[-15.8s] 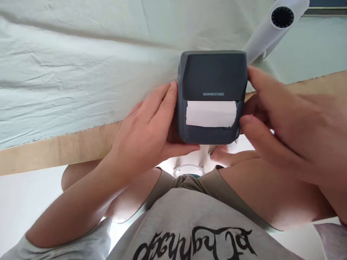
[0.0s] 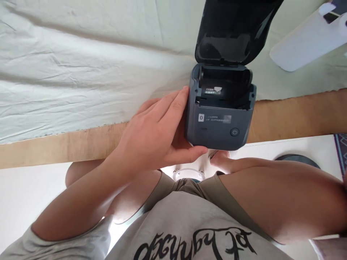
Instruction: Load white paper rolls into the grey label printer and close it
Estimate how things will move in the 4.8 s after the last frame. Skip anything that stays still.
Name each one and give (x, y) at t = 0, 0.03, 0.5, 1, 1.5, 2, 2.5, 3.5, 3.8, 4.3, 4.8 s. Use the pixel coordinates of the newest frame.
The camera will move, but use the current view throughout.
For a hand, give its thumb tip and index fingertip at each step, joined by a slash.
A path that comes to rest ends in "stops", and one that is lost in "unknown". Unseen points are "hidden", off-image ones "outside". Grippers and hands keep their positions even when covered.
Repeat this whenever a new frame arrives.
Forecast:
grey label printer: (221, 105) (221, 105) (221, 104) (220, 106) (220, 104) (222, 107) (222, 106) (219, 104) (220, 108) (221, 110) (220, 113)
small white paper roll: (333, 30) (333, 30) (306, 51) (290, 63) (279, 70) (285, 64) (275, 61) (266, 66) (272, 70) (279, 75) (274, 80)
left hand: (208, 152)/(197, 90) (208, 151)/(198, 90) (208, 149)/(199, 90) (207, 146)/(197, 89) (200, 141)/(190, 83) (207, 141)/(202, 87) (203, 140)/(196, 83) (201, 138)/(189, 80) (200, 138)/(198, 88) (209, 153)/(192, 92) (206, 115)/(191, 78)

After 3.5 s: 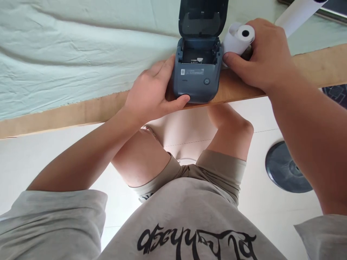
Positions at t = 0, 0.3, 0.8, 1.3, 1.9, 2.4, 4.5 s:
small white paper roll: (237, 41) (240, 43) (243, 44) (240, 49) (242, 44) (248, 46) hidden
left hand: (186, 100)/(176, 56) (185, 98)/(183, 60) (190, 105)/(178, 62) (180, 64)/(175, 49) (186, 41)/(185, 44) (186, 41)/(186, 44) unknown
right hand: (221, 60)/(235, 50) (220, 61)/(237, 53) (222, 63)/(241, 35) (219, 64)/(235, 50) (227, 55)/(236, 40) (228, 59)/(239, 34) (203, 86)/(203, 76)

